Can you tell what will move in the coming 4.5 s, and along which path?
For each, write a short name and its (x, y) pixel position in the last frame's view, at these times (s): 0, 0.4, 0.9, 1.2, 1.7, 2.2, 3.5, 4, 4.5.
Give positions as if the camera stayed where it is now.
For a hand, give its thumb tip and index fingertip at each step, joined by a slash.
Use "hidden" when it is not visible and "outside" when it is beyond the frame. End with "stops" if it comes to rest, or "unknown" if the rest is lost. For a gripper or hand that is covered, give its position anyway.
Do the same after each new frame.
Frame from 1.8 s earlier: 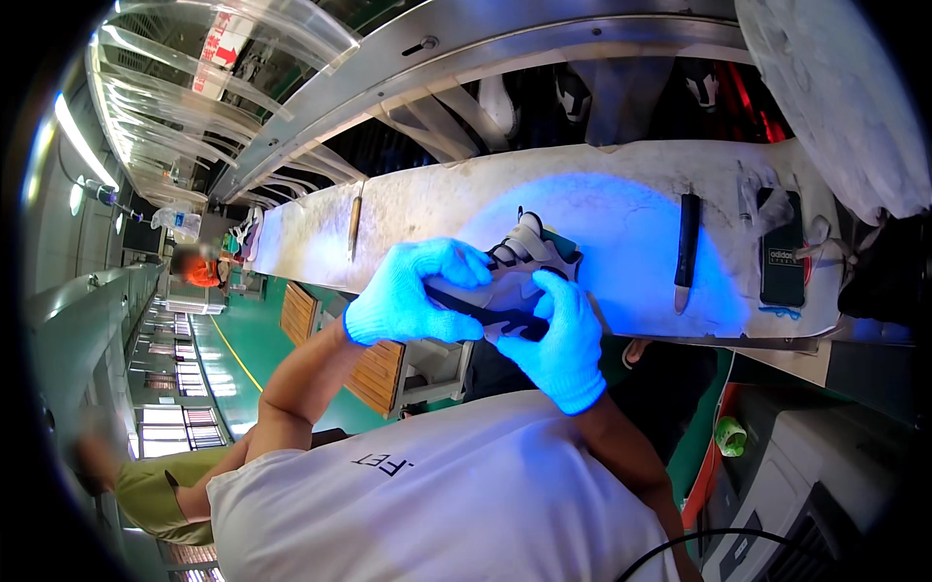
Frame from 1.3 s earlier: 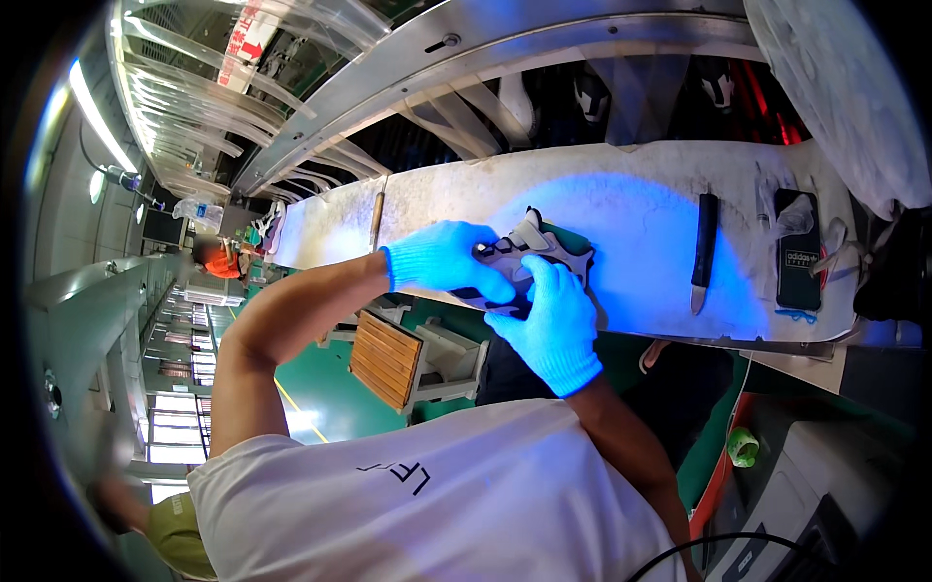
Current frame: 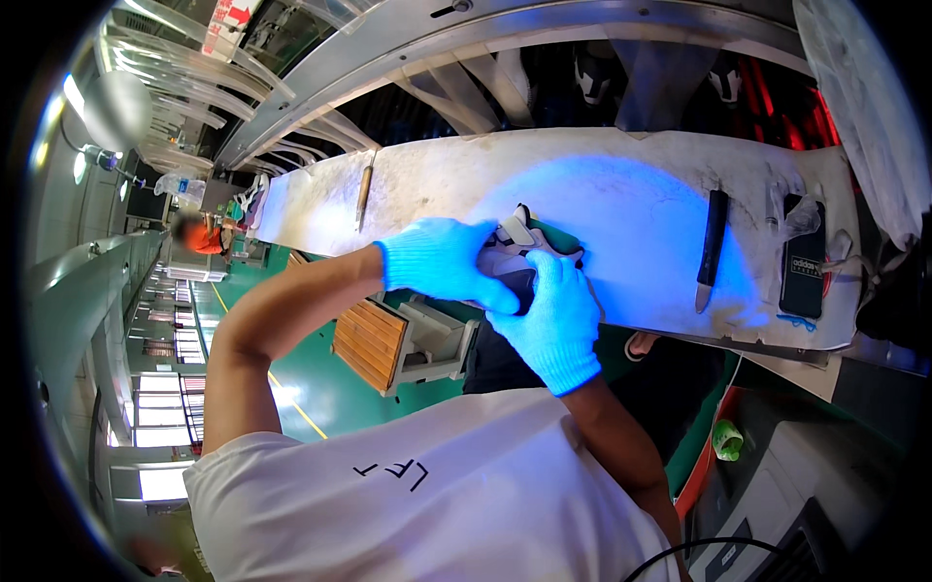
grey and black sneaker with sole: (518, 259) (507, 275) (551, 293) (595, 297) (534, 333) (509, 310) (569, 346) (605, 325) (602, 294)
left hand: (514, 313)/(492, 244) (505, 304)/(494, 245) (525, 337)/(523, 248) (571, 364)/(568, 310) (547, 397)/(528, 343) (487, 393)/(479, 376) (548, 415)/(544, 363) (587, 386)/(598, 332) (577, 342)/(587, 297)
right hand: (496, 305)/(532, 255) (501, 320)/(538, 263) (556, 339)/(606, 278) (578, 344)/(623, 288) (487, 379)/(540, 312) (482, 414)/(498, 333) (536, 414)/(578, 354) (614, 392)/(662, 342) (614, 353)/(643, 301)

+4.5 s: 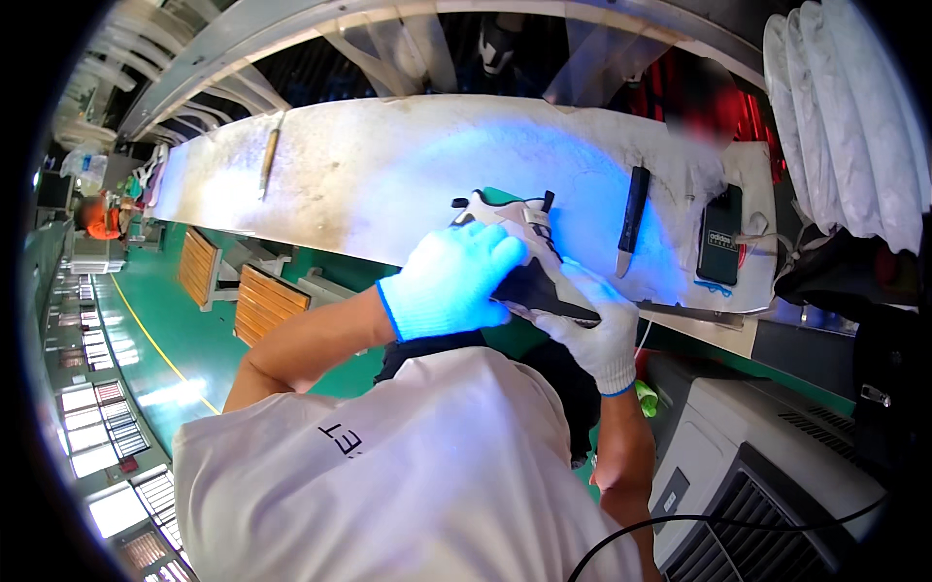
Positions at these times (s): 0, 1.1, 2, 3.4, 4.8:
grey and black sneaker with sole: (527, 259) (504, 253) (552, 214) (566, 270) (533, 297)
left hand: (504, 307)/(515, 262) (444, 234)/(461, 194) (501, 267)/(519, 185) (510, 290)/(540, 231) (543, 392)/(546, 361)
right hand: (541, 317)/(568, 266) (584, 267)/(598, 252) (628, 258)/(590, 150) (636, 313)/(601, 182) (606, 338)/(597, 279)

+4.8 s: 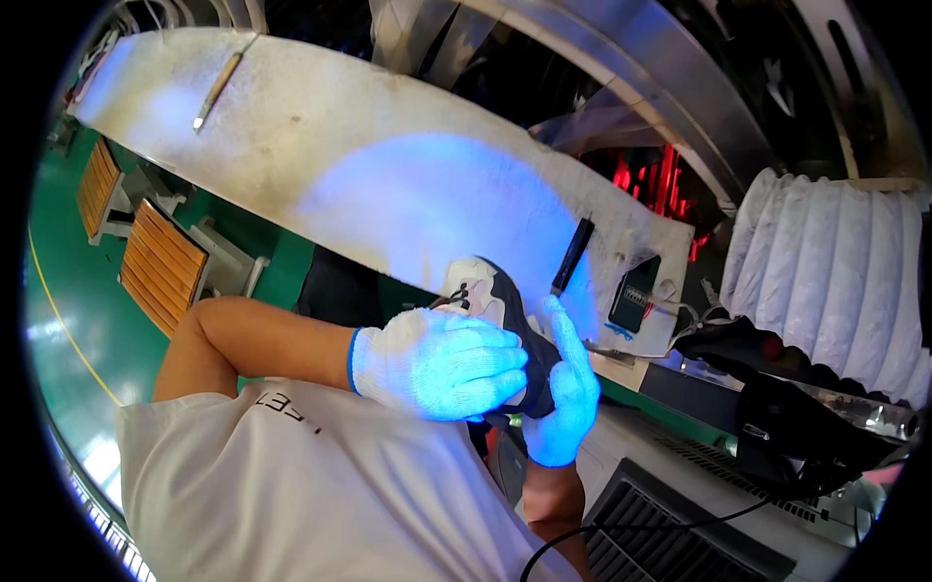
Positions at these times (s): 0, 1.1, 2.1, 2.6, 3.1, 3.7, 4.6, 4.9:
grey and black sneaker with sole: (498, 320) (399, 281) (390, 259) (386, 256) (399, 232) (438, 236) (463, 241) (466, 241)
black-handled knife: (571, 259) (494, 273) (507, 277) (482, 243) (546, 276) (540, 224) (542, 254) (554, 244)
left hand: (498, 406)/(510, 381) (387, 361)/(409, 226) (379, 323)/(391, 223) (377, 324)/(384, 229) (353, 268)/(400, 182) (373, 243)/(392, 198) (467, 294)/(501, 185) (459, 293)/(495, 189)
right hand: (563, 367)/(549, 313) (563, 208)/(530, 217) (554, 237)/(507, 250) (496, 178)/(478, 201) (548, 237)/(544, 245) (496, 218)/(507, 211) (587, 207)/(561, 212) (569, 195)/(553, 205)

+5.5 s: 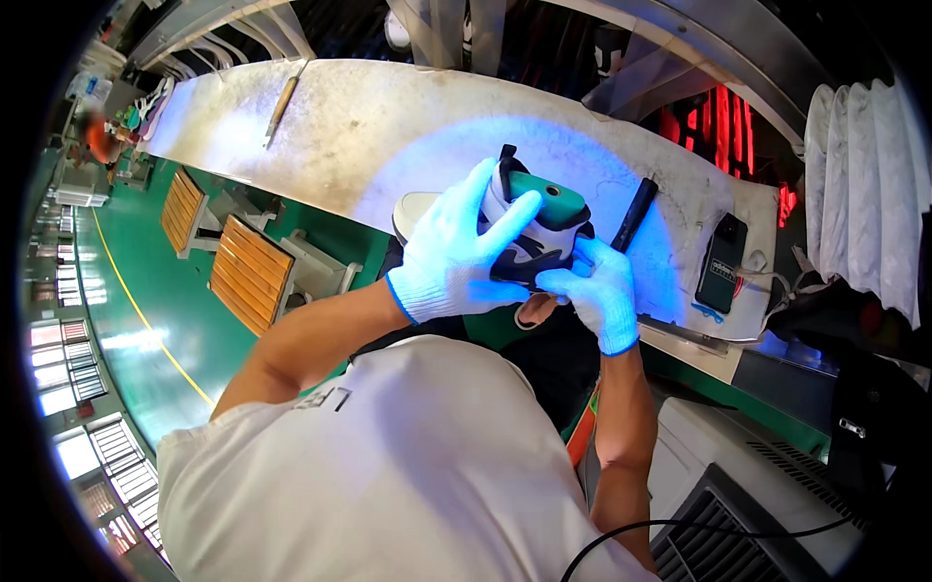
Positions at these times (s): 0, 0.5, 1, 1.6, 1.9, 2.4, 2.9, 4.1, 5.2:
grey and black sneaker with sole: (517, 226) (509, 233) (489, 253) (485, 272) (523, 190) (505, 169) (509, 171) hidden hidden
black-handled knife: (631, 223) (631, 223) (631, 223) (631, 223) (631, 223) (589, 266) (585, 250) (632, 240) (642, 248)
left hand: (514, 288)/(542, 194) (521, 286)/(539, 206) (477, 290)/(472, 210) (479, 288)/(477, 233) (510, 225)/(490, 132) (452, 207)/(452, 157) (454, 209)/(454, 175) unknown
right hand: (546, 273)/(552, 253) (563, 278)/(554, 262) (520, 301)/(550, 250) (510, 308)/(535, 245) (603, 211)/(649, 190) (577, 246)/(587, 251) (573, 224)/(589, 241) (620, 226)/(644, 213) (636, 239)/(658, 227)

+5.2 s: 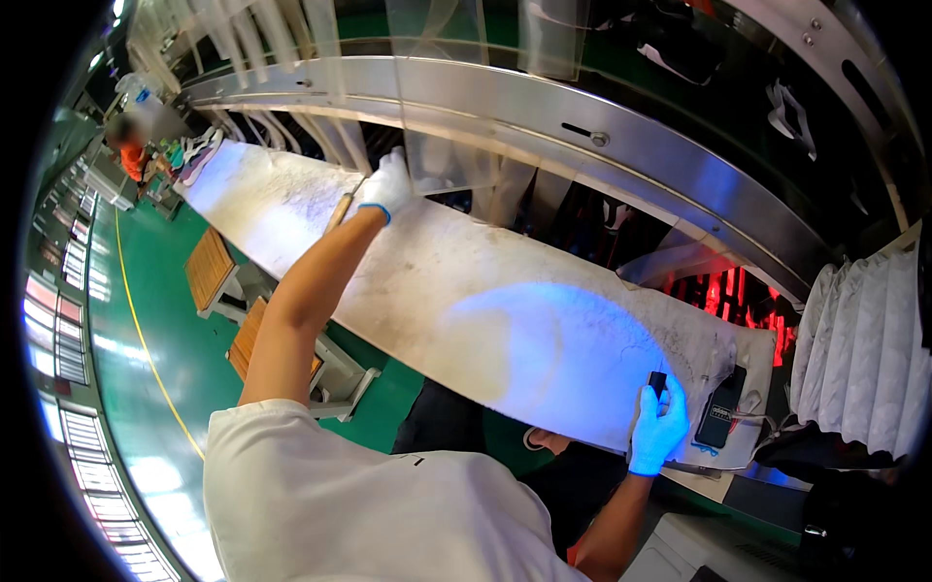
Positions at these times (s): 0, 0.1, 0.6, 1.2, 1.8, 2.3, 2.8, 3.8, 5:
grey sneaker upper on green last: hidden hidden hidden (446, 307) (513, 347) (512, 346) (503, 354) (507, 375) (554, 455)
black shoe sole: hidden hidden hidden (560, 4) (560, 4) (758, 103) (591, 384) (577, 385) (560, 475)
left hand: (432, 181)/(414, 151) (443, 171)/(430, 142) (478, 171)/(473, 161) (408, 269)/(434, 272) (512, 23)/outside (735, 123)/(733, 106) (564, 440)/(580, 415) (474, 428)/(488, 399) (533, 489)/(532, 474)
right hand: (648, 391)/(668, 379) (648, 396)/(669, 384) (642, 405)/(665, 394) (546, 406)/(597, 368) (500, 397)/(538, 351) (500, 395)/(542, 352) (614, 393)/(638, 375) (545, 448)/(584, 424) (555, 483)/(576, 472)

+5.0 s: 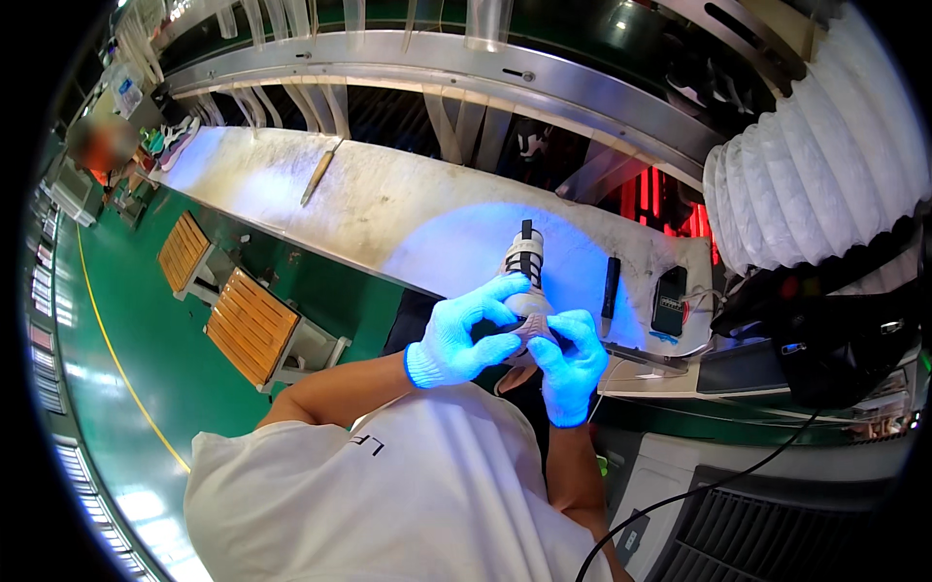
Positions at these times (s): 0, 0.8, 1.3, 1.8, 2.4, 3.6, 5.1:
grey sneaker upper on green last: (524, 284) (521, 275) (521, 276) (537, 267) (532, 256) (516, 246) (505, 260)
black shoe sole: (534, 332) (537, 335) (517, 346) (514, 323) (506, 293) (492, 273) (481, 285)
left hand: (513, 337)/(509, 324) (530, 338)/(507, 325) (503, 335)/(518, 307) (505, 329)/(514, 294) (494, 301)/(505, 270) (478, 274)/(478, 237) (449, 290)/(479, 246)
right hand: (531, 339)/(547, 323) (529, 338)/(555, 319) (498, 336)/(550, 297) (486, 321)/(548, 281) (467, 298)/(519, 268) (461, 295)/(512, 261) (457, 311)/(506, 276)

